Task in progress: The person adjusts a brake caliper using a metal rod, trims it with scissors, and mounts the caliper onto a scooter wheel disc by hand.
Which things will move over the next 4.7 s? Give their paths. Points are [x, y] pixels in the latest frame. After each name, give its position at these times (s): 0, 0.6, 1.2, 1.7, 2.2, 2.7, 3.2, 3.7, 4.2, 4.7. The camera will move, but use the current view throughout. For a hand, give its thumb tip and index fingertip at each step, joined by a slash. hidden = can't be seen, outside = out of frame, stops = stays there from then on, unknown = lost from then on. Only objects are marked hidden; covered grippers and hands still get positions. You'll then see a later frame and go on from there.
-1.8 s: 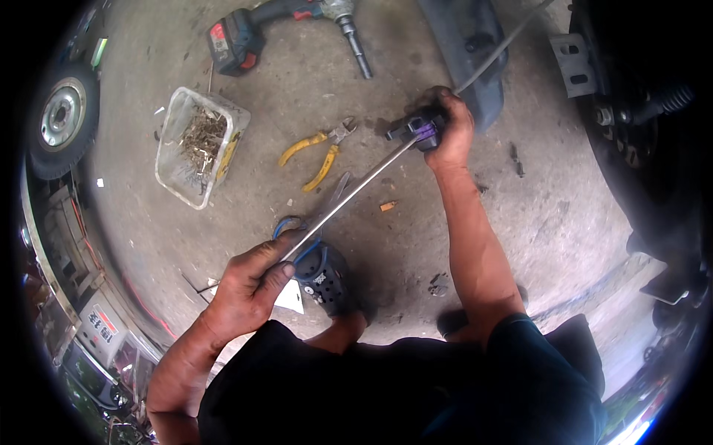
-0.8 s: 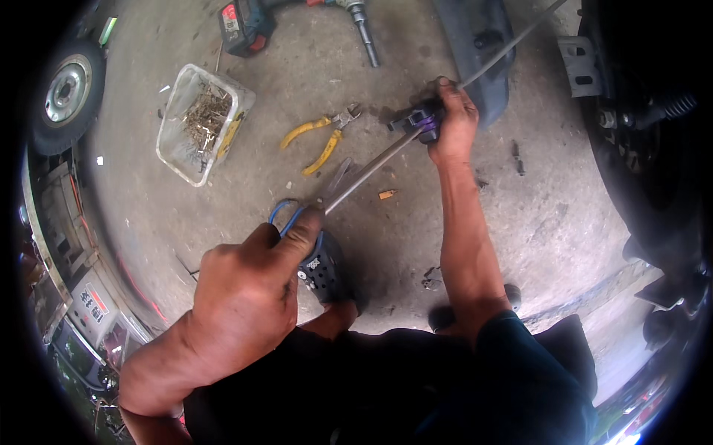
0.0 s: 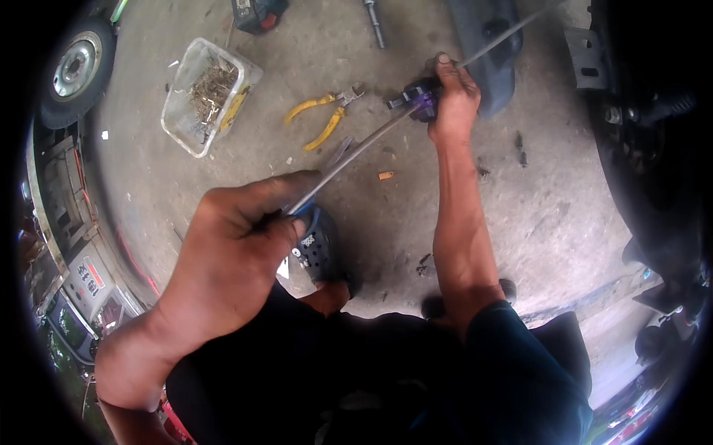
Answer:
black and purple brake caliper: [420, 100] [423, 102] [426, 102] [430, 105] [432, 101] [430, 103] [443, 112] [430, 104] [431, 98] [439, 114]
flat silver metal rod: [334, 170] [336, 174] [353, 184] [346, 186] [360, 157] [360, 187] [384, 166] [353, 148] [310, 131] [352, 147]
left hand: [290, 232]/[313, 191] [285, 207]/[307, 168] [325, 242]/[344, 207] [313, 237]/[331, 205] [332, 229]/[341, 193] [342, 246]/[351, 211] [327, 232]/[339, 207] [303, 214]/[323, 192] [253, 181]/[283, 149] [302, 209]/[322, 185]
right hand: [442, 58]/[435, 63] [445, 61]/[436, 66] [453, 64]/[444, 66] [457, 66]/[445, 70] [453, 63]/[443, 68] [461, 66]/[449, 67] [477, 80]/[452, 72] [449, 68]/[441, 70] [434, 61]/[431, 64] [471, 77]/[452, 74]

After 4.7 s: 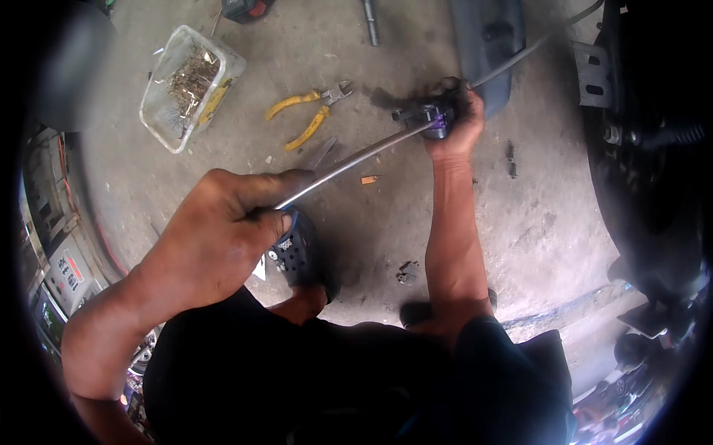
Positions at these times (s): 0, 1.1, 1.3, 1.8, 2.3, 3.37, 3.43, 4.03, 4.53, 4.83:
black and purple brake caliper: [430, 118] [425, 109] [422, 112] [430, 116] [463, 162] [568, 191] [568, 191] [580, 207] hidden hidden
flat silver metal rod: [336, 170] [335, 178] [328, 170] [257, 130] [262, 149] stops
left hand: [279, 220]/[302, 193] [287, 240]/[303, 201] [275, 233]/[293, 196] [223, 203]/[227, 164] [472, 173]/[466, 164] [578, 164]/[572, 168] [580, 169]/[573, 171] [582, 190]/[598, 148] [578, 194]/[599, 164] [569, 200]/[592, 173]
right hand: [467, 82]/[447, 77] [458, 73]/[446, 73] [455, 75]/[444, 75] [456, 79]/[440, 78] [538, 151]/[497, 125] [558, 190]/[575, 193] [559, 191]/[575, 194] [577, 197]/[596, 204] [588, 194]/[603, 196] [587, 198]/[593, 198]

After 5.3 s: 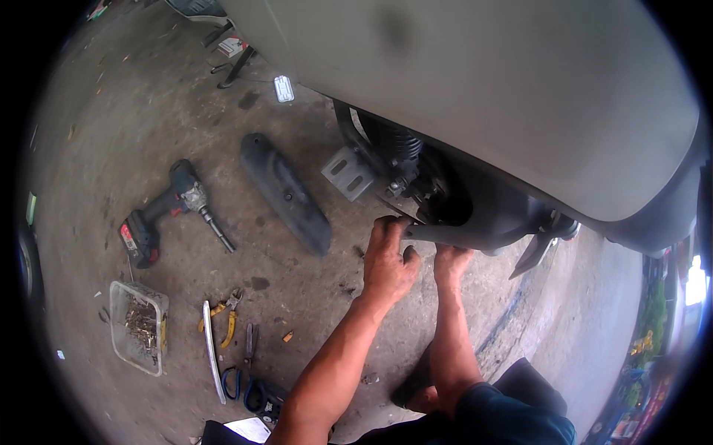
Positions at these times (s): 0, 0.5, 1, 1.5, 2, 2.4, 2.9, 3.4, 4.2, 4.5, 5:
right hand: [442, 227]/[447, 226] [447, 227]/[448, 227] [444, 225]/[452, 219] [457, 224]/[454, 209] [460, 213]/[448, 200] [462, 208]/[444, 195] [474, 219]/[456, 194] [457, 209]/[440, 197] [446, 216]/[428, 203] [458, 211]/[435, 197] [455, 218]/[438, 202]

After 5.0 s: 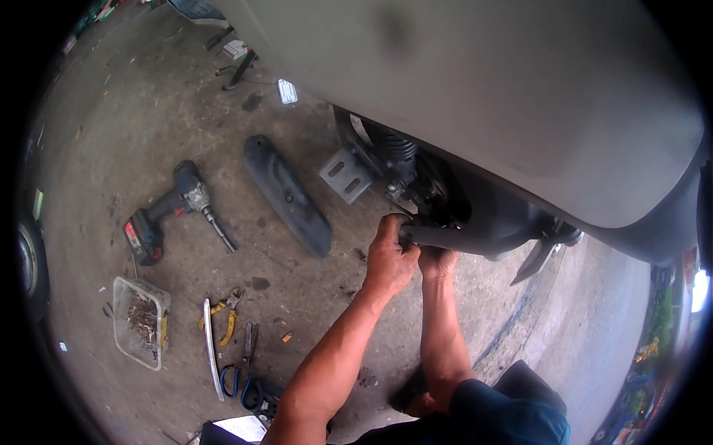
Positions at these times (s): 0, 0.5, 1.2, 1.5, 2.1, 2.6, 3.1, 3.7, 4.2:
left hand: [409, 238]/[409, 223] [411, 238]/[411, 221] [411, 238]/[410, 223] [409, 237]/[409, 222] [409, 237]/[409, 222] [410, 237]/[410, 221] [400, 234]/[401, 215] [383, 250]/[383, 213] [395, 253]/[393, 217]
right hand: [458, 221]/[441, 205] [465, 220]/[446, 202] [459, 216]/[441, 199] [462, 213]/[441, 197] [462, 218]/[445, 200] [467, 216]/[448, 198] [459, 211]/[440, 197] [453, 214]/[435, 202] [459, 205]/[439, 193]

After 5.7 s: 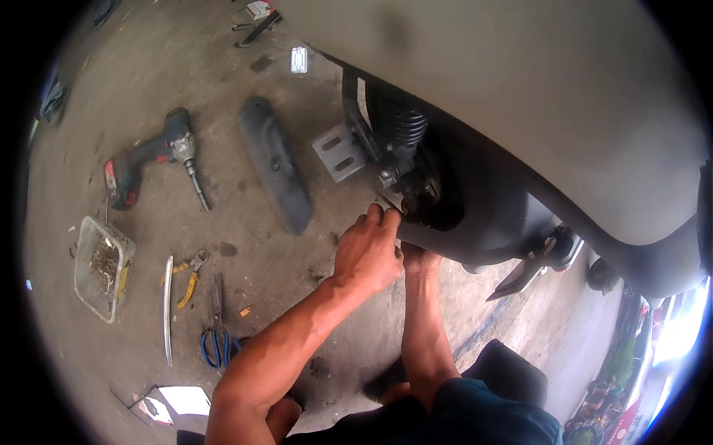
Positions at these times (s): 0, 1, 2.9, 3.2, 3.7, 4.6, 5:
black and purple brake caliper: hidden hidden hidden hidden [355, 251] [266, 251] [247, 251]
left hand: [388, 247]/[391, 223] [393, 241]/[396, 219] [400, 238]/[403, 218] [398, 240]/[401, 218] [321, 254]/[326, 216] [260, 271]/[242, 243] [235, 269]/[226, 246]
right hand: [446, 214]/[435, 192] [450, 214]/[436, 196] [458, 211]/[442, 193] [458, 206]/[444, 188] [374, 256]/[358, 225] [299, 200]/[257, 211] [283, 203]/[237, 211]

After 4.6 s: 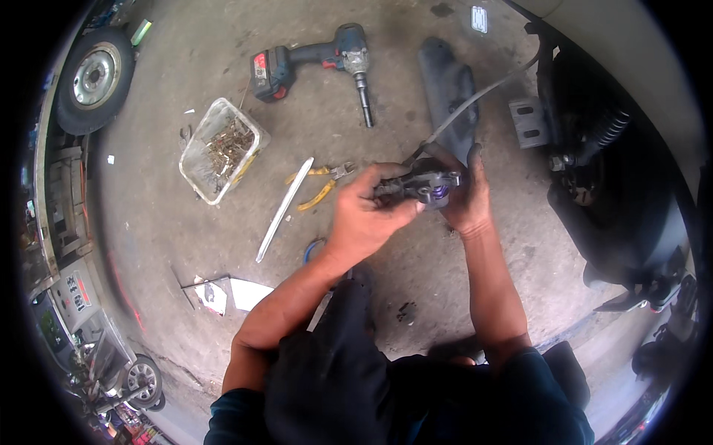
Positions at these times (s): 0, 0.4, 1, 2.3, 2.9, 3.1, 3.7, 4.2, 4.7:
black and purple brake caliper: [426, 187] [410, 181] [442, 177] [446, 188] [439, 196] [435, 180] [433, 193] stops
blue-handled scissors: [320, 246] [330, 240] [338, 236] [328, 238] [322, 255] [337, 243] [382, 258] [375, 259] [381, 254]
left hand: [416, 204]/[407, 172] [395, 193]/[388, 169] [336, 252]/[320, 234] [331, 258]/[333, 241] [333, 268]/[330, 248] [345, 269]/[342, 246] [384, 285]/[387, 279] [378, 283]/[374, 285] [387, 280]/[379, 277]
right hand: [475, 151]/[421, 147] [457, 149]/[412, 140] [460, 151]/[440, 154] [466, 164]/[448, 169] [460, 170]/[446, 171] [454, 154]/[442, 156] [455, 162]/[438, 165] [448, 162]/[433, 166] [443, 170]/[435, 166]

